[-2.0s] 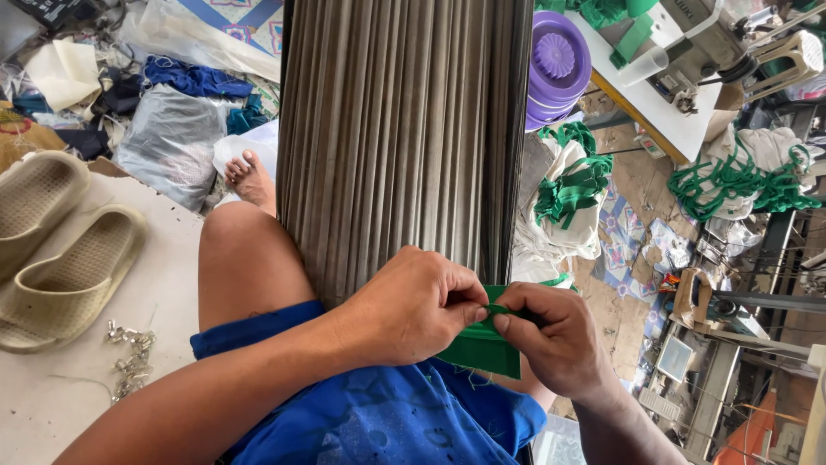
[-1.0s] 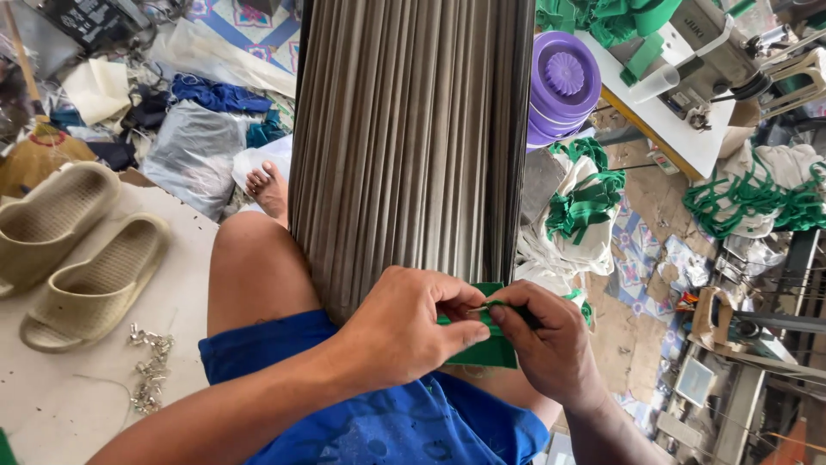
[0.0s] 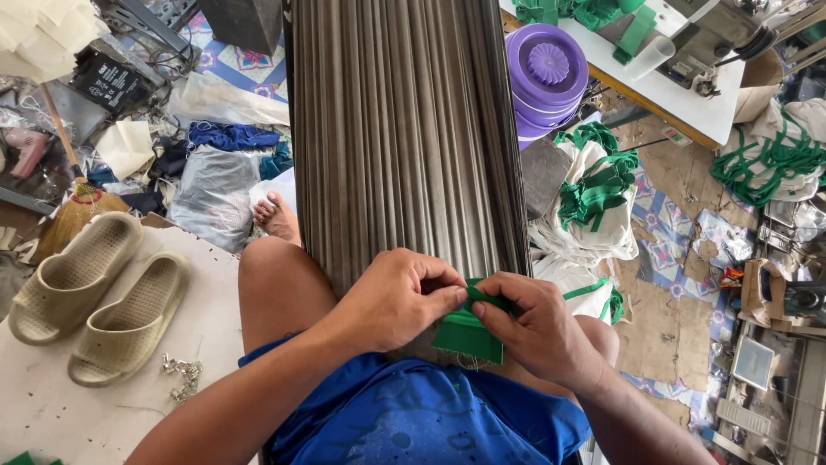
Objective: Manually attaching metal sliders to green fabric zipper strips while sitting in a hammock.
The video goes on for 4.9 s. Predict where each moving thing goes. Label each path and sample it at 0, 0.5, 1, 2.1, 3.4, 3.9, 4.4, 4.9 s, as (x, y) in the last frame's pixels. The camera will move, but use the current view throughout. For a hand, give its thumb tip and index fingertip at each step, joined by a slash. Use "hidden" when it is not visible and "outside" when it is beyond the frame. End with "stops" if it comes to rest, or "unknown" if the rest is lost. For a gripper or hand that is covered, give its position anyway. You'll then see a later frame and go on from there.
green fabric zipper strip: (469, 331) (448, 339) (457, 333) (458, 335) (468, 332) (466, 328) (469, 328) (445, 297)
metal zipper slider: hidden hidden hidden hidden (460, 313) (448, 323) (451, 338) (429, 308)
left hand: (467, 295)/(464, 308) (448, 313)/(441, 322) (464, 310)/(463, 321) (457, 317)/(455, 324) (454, 307)/(455, 312) (442, 310)/(444, 326) (451, 318)/(436, 338) (421, 295)/(420, 308)
right hand: (476, 305)/(475, 307) (456, 318)/(459, 324) (470, 314)/(483, 328) (467, 323)/(482, 336) (467, 306)/(473, 320) (458, 315)/(469, 326) (465, 328)/(473, 340) (449, 305)/(456, 279)

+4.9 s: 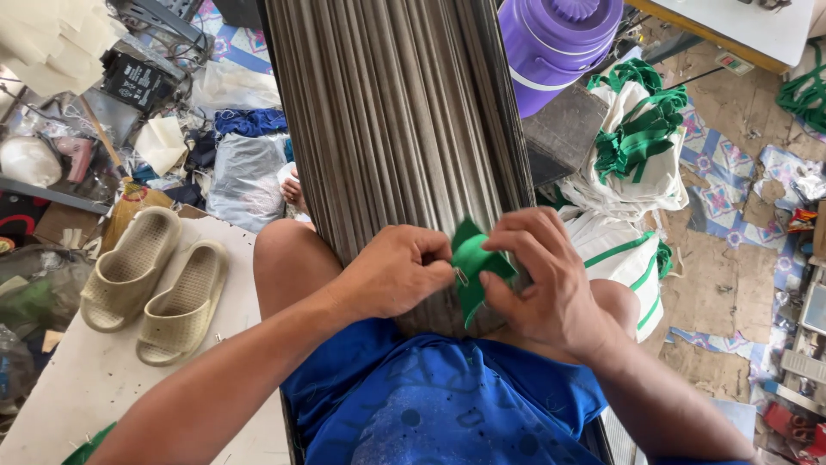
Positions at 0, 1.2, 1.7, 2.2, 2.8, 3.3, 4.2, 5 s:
green fabric zipper strip: (475, 264) (449, 291) (438, 295) (449, 294) (451, 300) (449, 301) (460, 302) (419, 307)
metal zipper slider: (460, 275) (435, 348) (425, 350) (423, 352) (410, 368) (404, 372) hidden (509, 272)
left hand: (450, 262)/(451, 276) (425, 353)/(425, 363) (421, 358)/(421, 362) (417, 352)/(420, 357) (397, 378)/(392, 384) (397, 376)/(389, 387) (430, 365)/(412, 335) (285, 410)/(296, 459)
right hand: (480, 271)/(485, 244) (445, 343)/(447, 346) (432, 342)/(432, 349) (429, 353)/(428, 351) (416, 367)/(419, 370) (412, 368)/(421, 375) (416, 348)/(416, 353) (509, 277)/(514, 288)

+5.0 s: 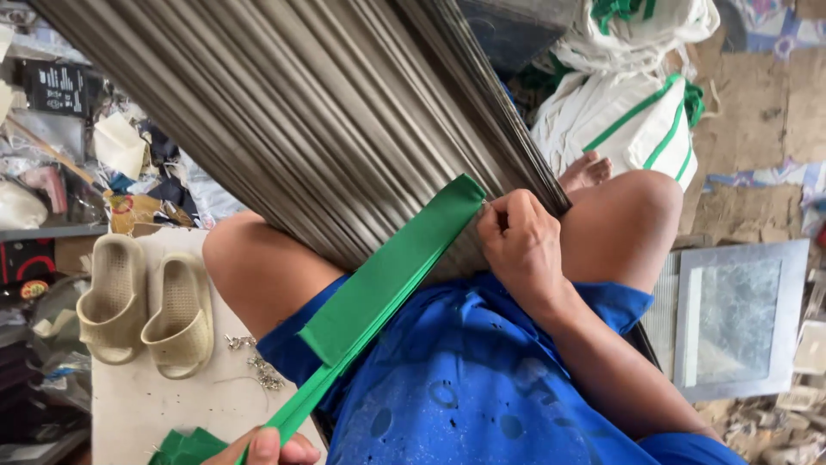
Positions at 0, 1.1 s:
green fabric zipper strip: (387, 278) (312, 315)
left hand: (273, 424)/(306, 456) (272, 418)/(279, 398)
right hand: (484, 212)/(492, 223) (344, 234)/(338, 222)

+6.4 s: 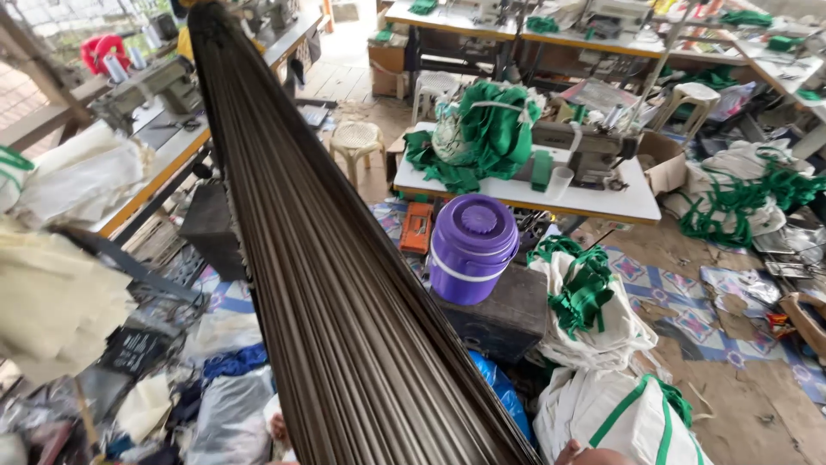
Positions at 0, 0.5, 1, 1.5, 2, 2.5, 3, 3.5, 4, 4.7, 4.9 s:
green fabric zipper strip: hidden hidden (526, 453) outside outside (469, 461) outside outside outside (388, 462) (385, 461)
metal zipper slider: hidden hidden hidden hidden (403, 448) (438, 437) hidden hidden hidden (385, 392) (382, 397)

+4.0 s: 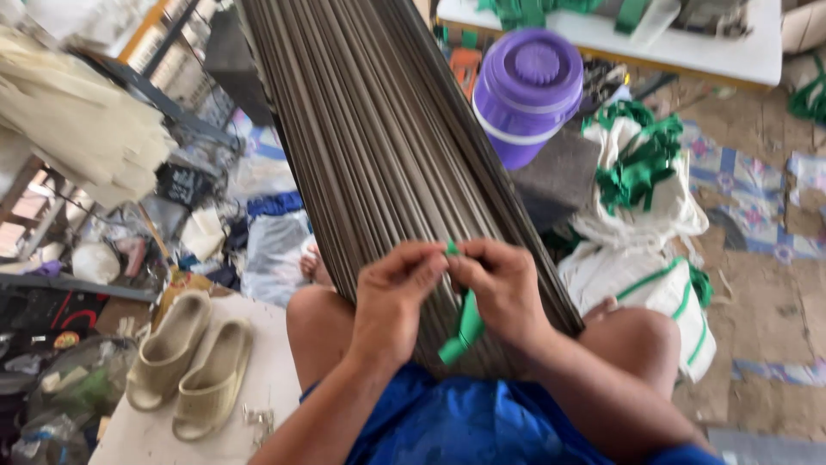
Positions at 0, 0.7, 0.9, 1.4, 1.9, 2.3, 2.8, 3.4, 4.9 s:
green fabric zipper strip: (465, 316) (404, 296) (401, 295) (429, 289) (417, 291) (404, 295) (407, 301) (405, 298) (395, 293)
metal zipper slider: hidden (405, 232) (401, 237) (409, 231) (391, 238) (377, 252) (382, 265) hidden (366, 248)
left hand: (443, 260)/(443, 245) (410, 253)/(409, 212) (410, 252)/(409, 223) (408, 236)/(410, 228) (385, 246)/(383, 245) (374, 258)/(372, 257) (371, 266)/(374, 267) (366, 263)/(375, 263) (362, 249)/(369, 250)
right hand: (445, 259)/(446, 262) (412, 228)/(412, 232) (409, 237)/(410, 243) (423, 241)/(416, 239) (403, 248)/(404, 246) (399, 254)/(404, 257) (403, 268)/(412, 276) (395, 261)/(400, 264) (387, 262)/(387, 254)

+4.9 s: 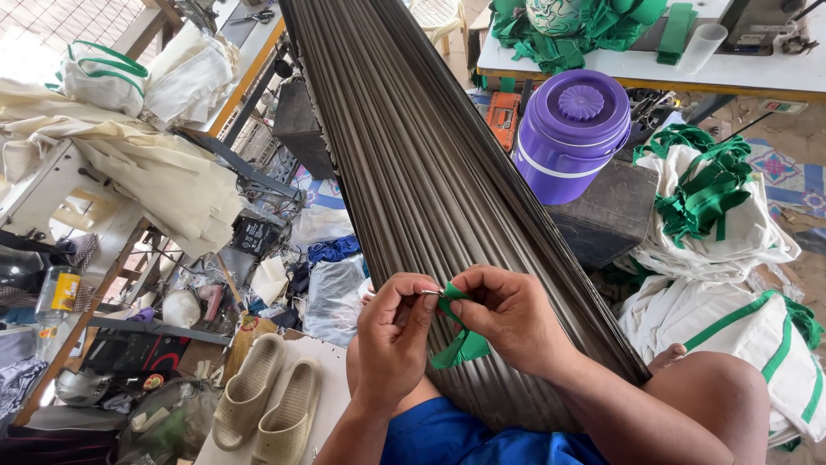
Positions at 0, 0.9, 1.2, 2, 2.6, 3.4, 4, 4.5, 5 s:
green fabric zipper strip: (461, 336) (472, 336) (472, 333) (467, 331) (470, 333) stops
metal zipper slider: (432, 293) (448, 304) (447, 301) (444, 293) (447, 294) (451, 295) (457, 292) (443, 290) hidden
left hand: (429, 295)/(435, 296) (432, 305)/(440, 302) (435, 304)/(443, 300) (437, 290)/(442, 291) (446, 297)/(448, 296) (453, 296)/(449, 300) (454, 297)/(451, 298) (443, 293)/(435, 301) (446, 292)/(439, 297)
right hand: (451, 306)/(450, 298) (458, 307)/(461, 313) (458, 306)/(459, 310) (455, 311)/(452, 304) (456, 298)/(458, 311) (465, 299)/(466, 311) (461, 300)/(457, 297) (455, 306)/(457, 313) (462, 302)/(464, 308)

